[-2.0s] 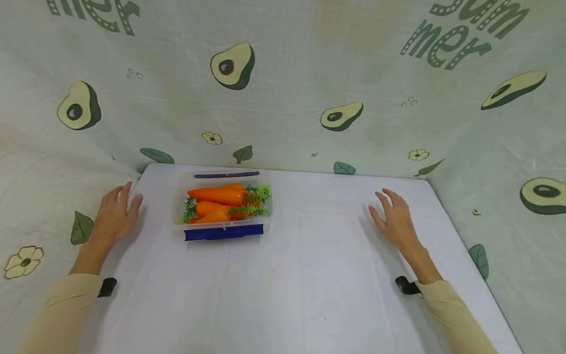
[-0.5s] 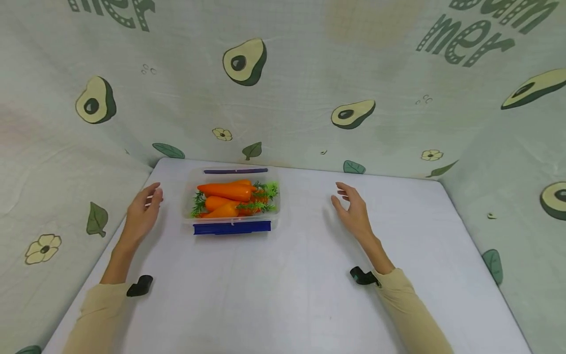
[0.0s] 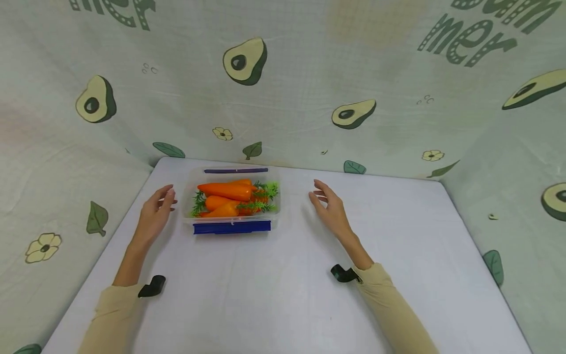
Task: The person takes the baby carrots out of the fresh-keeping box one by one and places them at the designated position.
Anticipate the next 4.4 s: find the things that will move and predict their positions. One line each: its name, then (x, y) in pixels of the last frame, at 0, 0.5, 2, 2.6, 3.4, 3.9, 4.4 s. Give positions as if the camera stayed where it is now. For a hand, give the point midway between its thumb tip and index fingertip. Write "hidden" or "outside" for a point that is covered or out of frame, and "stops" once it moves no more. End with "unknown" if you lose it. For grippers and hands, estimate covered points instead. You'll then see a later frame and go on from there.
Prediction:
clear plastic box with blue latches: (233, 202) (233, 202) (234, 202) (243, 205) (259, 212) (271, 217) (281, 223)
orange carrot with green leaves: (229, 191) (229, 191) (231, 192) (239, 194) (255, 201) (267, 207) (277, 212)
orange carrot with green leaves: (224, 210) (224, 210) (225, 210) (233, 215) (248, 224) (261, 230) (270, 236)
orange carrot with green leaves: (219, 203) (219, 203) (221, 202) (230, 207) (248, 213) (259, 219) (270, 224)
left hand: (169, 188) (175, 189) (182, 191) (191, 195) (208, 200) (220, 205) (230, 211)
right hand: (313, 188) (291, 190) (284, 193) (293, 197) (311, 206) (324, 214) (335, 221)

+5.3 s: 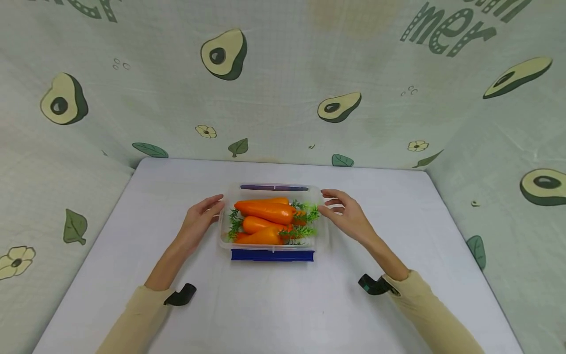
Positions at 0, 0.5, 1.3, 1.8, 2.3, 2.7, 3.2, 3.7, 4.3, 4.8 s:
orange carrot with green leaves: (267, 210) (267, 210) (267, 209) (272, 204) (289, 182) (316, 168) (338, 174) (342, 187) (337, 197) (335, 197)
right hand: (322, 201) (292, 201) (276, 214) (282, 211) (300, 192) (326, 178) (348, 184) (353, 196) (347, 203) (344, 204)

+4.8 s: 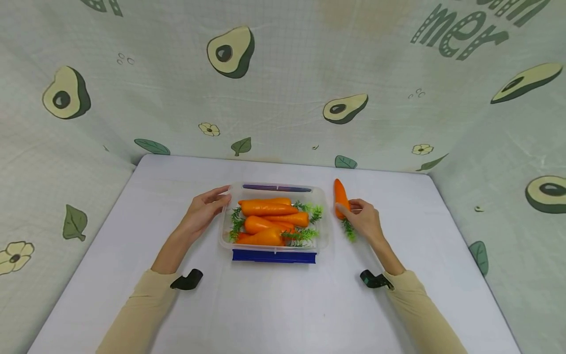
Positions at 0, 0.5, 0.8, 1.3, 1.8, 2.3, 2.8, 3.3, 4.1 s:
orange carrot with green leaves: (264, 238) (264, 238) (264, 238) (264, 238) (264, 238) (264, 238) (262, 236) (262, 236) (276, 225)
right hand: (347, 206) (349, 199) (341, 196) (316, 197) (286, 210) (265, 225) (262, 237) (264, 240) (290, 225)

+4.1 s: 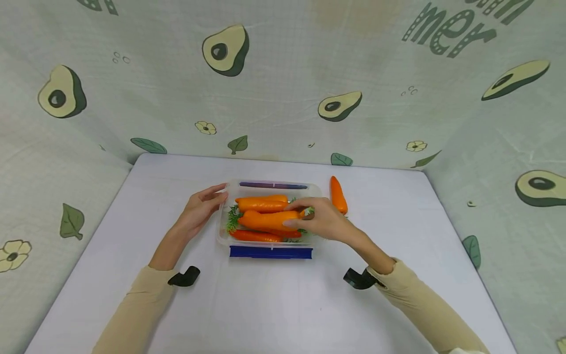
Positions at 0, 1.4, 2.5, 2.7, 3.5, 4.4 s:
orange carrot with green leaves: (272, 221) (342, 184) (354, 197) (353, 197) (358, 197) (358, 197)
right hand: (287, 221) (357, 191) (367, 203) (366, 204) (366, 198) (325, 193)

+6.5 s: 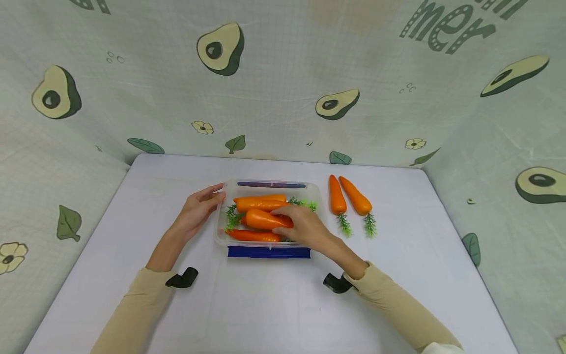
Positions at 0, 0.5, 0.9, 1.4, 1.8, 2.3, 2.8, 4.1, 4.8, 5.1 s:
orange carrot with green leaves: (270, 220) (282, 205) (302, 190) (331, 180) (354, 182) (372, 189) (379, 198) (375, 205) stops
right hand: (272, 224) (286, 210) (305, 192) (335, 182) (359, 182) (379, 188) (386, 199) (378, 195) (349, 186) (331, 186)

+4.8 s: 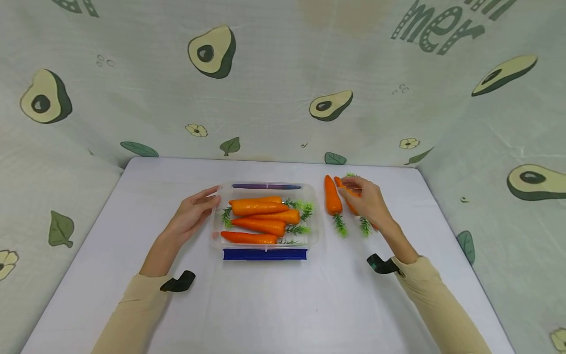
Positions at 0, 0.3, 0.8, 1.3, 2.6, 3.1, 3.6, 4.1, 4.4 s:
orange carrot with green leaves: (256, 207) (256, 207) (256, 207) (256, 207) (256, 208) (259, 208) (268, 195) (290, 182) (306, 178)
right hand: (343, 186) (326, 186) (295, 190) (273, 198) (256, 210) (261, 209) (271, 197) (294, 184) (311, 179)

